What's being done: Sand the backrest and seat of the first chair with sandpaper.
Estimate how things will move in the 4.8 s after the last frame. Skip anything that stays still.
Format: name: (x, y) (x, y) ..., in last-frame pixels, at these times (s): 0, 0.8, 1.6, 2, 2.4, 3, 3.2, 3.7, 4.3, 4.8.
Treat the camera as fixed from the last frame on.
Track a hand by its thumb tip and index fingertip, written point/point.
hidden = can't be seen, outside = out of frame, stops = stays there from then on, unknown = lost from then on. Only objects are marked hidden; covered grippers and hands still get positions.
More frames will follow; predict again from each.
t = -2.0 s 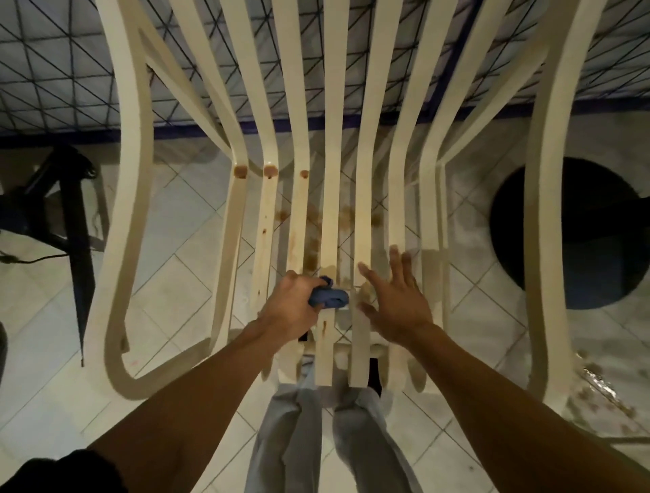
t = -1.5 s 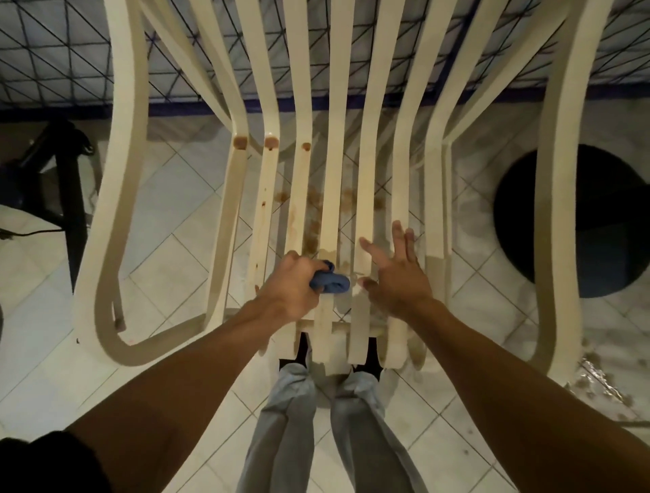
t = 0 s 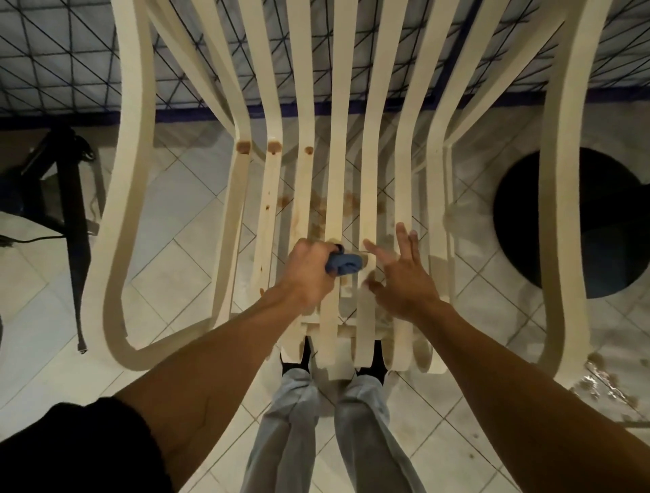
bunched blue cloth: (343, 262) (292, 232) (307, 135) (312, 158) (308, 158) (309, 173) (310, 155) (309, 175) (304, 173) (308, 162)
left hand: (330, 263)/(338, 250) (296, 240)/(292, 229) (291, 134)/(299, 134) (300, 155)/(304, 155) (294, 158)/(302, 154) (294, 169)/(300, 168) (295, 152)/(302, 148) (297, 174)/(307, 166) (293, 174)/(303, 161) (295, 163)/(304, 158)
right hand: (368, 279)/(369, 236) (362, 239)/(363, 222) (323, 199)/(333, 152) (327, 197)/(335, 154) (327, 197)/(335, 155) (329, 198)/(334, 156) (328, 198)/(335, 156) (329, 198)/(337, 157) stops

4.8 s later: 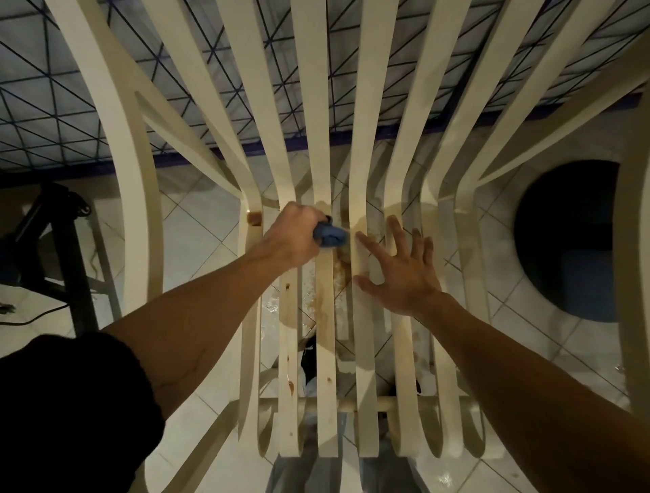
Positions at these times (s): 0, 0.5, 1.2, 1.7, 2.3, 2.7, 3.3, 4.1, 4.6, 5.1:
bunched blue cloth: (328, 234) (328, 266) (327, 279) (327, 288) (325, 307) (326, 284) (327, 290) (327, 320) (331, 313) (334, 312)
left hand: (315, 237)/(323, 229) (315, 269)/(323, 260) (315, 281)/(323, 273) (320, 291)/(326, 279) (316, 308)/(321, 302) (317, 289)/(326, 276) (317, 297)/(327, 283) (314, 324)/(322, 315) (316, 313)/(325, 318) (321, 313)/(330, 313)
right hand: (355, 275)/(361, 229) (356, 275)/(361, 229) (354, 275)/(361, 229) (355, 275)/(361, 227) (355, 276)/(362, 229) (358, 296)/(362, 248) (360, 306)/(360, 259) stops

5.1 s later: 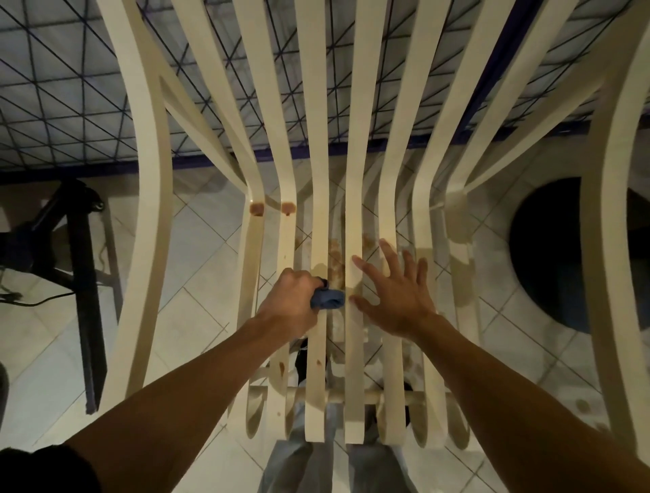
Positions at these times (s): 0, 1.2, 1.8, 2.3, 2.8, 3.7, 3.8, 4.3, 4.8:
bunched blue cloth: (326, 298) (322, 335) (320, 328) (323, 390) (328, 430) (372, 382) (383, 354) (402, 387) (324, 334)
left hand: (314, 297)/(322, 299) (307, 333)/(311, 341) (309, 325)/(319, 330) (311, 398)/(324, 390) (310, 448)/(338, 446) (363, 388)/(368, 378) (374, 360)/(381, 348) (388, 387)/(400, 375) (317, 343)/(322, 337)
right hand: (351, 293)/(355, 250) (350, 294)/(354, 252) (351, 295)/(355, 252) (356, 297)/(359, 255) (366, 318)/(363, 278) (432, 321)/(400, 287) (432, 321)/(399, 287) (418, 315)/(401, 289) (395, 304)/(384, 286)

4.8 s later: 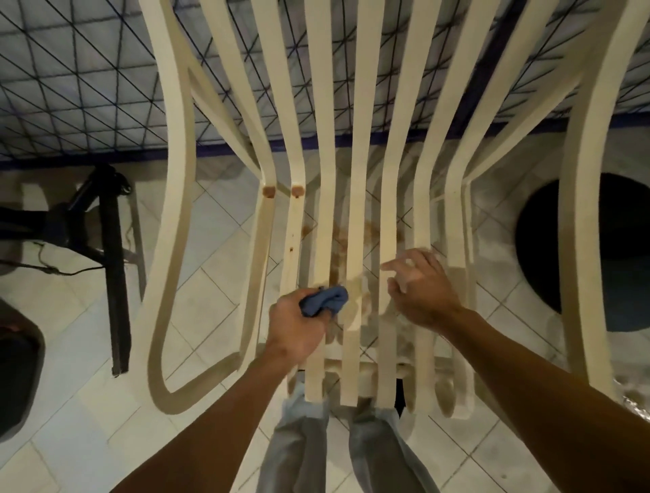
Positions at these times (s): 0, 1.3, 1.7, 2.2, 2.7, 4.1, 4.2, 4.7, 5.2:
bunched blue cloth: (324, 301) (303, 199) (305, 202) (308, 192) (315, 190) (299, 214) (300, 209) (300, 220) (302, 191)
left hand: (317, 309)/(322, 304) (283, 205)/(295, 201) (287, 207)/(300, 201) (291, 198)/(299, 194) (298, 193)/(309, 185) (282, 219)/(293, 215) (283, 215)/(292, 211) (284, 223)/(295, 219) (290, 191)/(295, 187)
right hand: (390, 278)/(381, 263) (318, 234)/(323, 197) (319, 236)/(324, 198) (319, 237)/(325, 199) (320, 238)/(327, 199) (322, 237)/(334, 196) stops

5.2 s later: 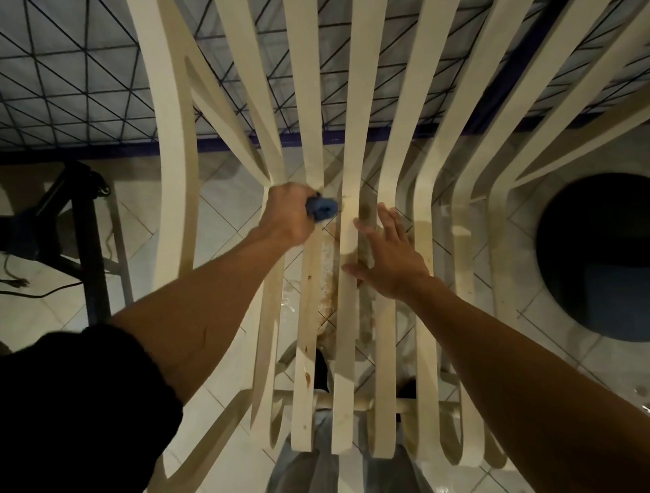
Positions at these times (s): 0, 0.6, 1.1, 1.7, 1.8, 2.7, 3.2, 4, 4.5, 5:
bunched blue cloth: (321, 207) (318, 270) (313, 298) (313, 331) (312, 337) (307, 355) (310, 359) (318, 419) (311, 443) (333, 409)
left hand: (307, 209)/(313, 203) (305, 272)/(313, 267) (294, 302)/(307, 299) (293, 336)/(307, 331) (292, 342)/(309, 333) (291, 358)/(307, 339) (289, 366)/(305, 347) (303, 432)/(310, 420) (302, 461)/(306, 439) (324, 421)/(333, 396)
right hand: (346, 263)/(358, 213) (346, 264)/(359, 213) (347, 264)/(359, 213) (348, 263)/(360, 214) (349, 264)/(360, 215) (346, 296)/(354, 253) (344, 363)/(347, 305) (348, 360)/(348, 307) (349, 361)/(348, 309) (391, 342)/(374, 308)

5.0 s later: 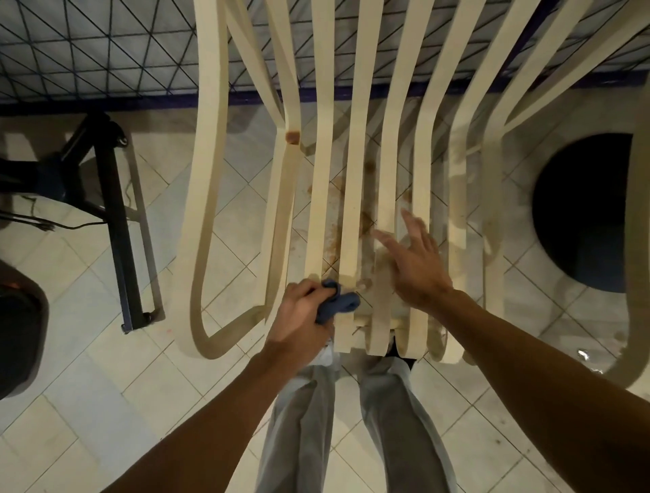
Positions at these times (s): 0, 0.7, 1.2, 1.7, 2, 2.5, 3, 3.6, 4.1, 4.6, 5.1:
bunched blue cloth: (336, 303) (347, 340) (294, 164) (296, 120) (301, 145) (305, 135) (311, 134) (295, 147) (294, 166) (292, 196) (292, 212)
left hand: (328, 312)/(336, 293) (341, 343)/(349, 338) (293, 172)/(291, 155) (288, 131)/(299, 115) (287, 153)/(297, 141) (295, 141)/(301, 128) (298, 138)/(304, 121) (283, 155)/(292, 142) (280, 174)/(288, 156) (290, 208)/(289, 201) (280, 218)/(287, 208)
right hand: (389, 253)/(375, 224) (398, 260)/(381, 231) (351, 205)/(347, 187) (343, 196)/(344, 147) (344, 196)/(343, 150) (344, 198)/(343, 152) (344, 196)/(343, 152) (345, 197)/(343, 152) (344, 197)/(342, 151) (342, 198)/(343, 152) (342, 230)/(349, 176)

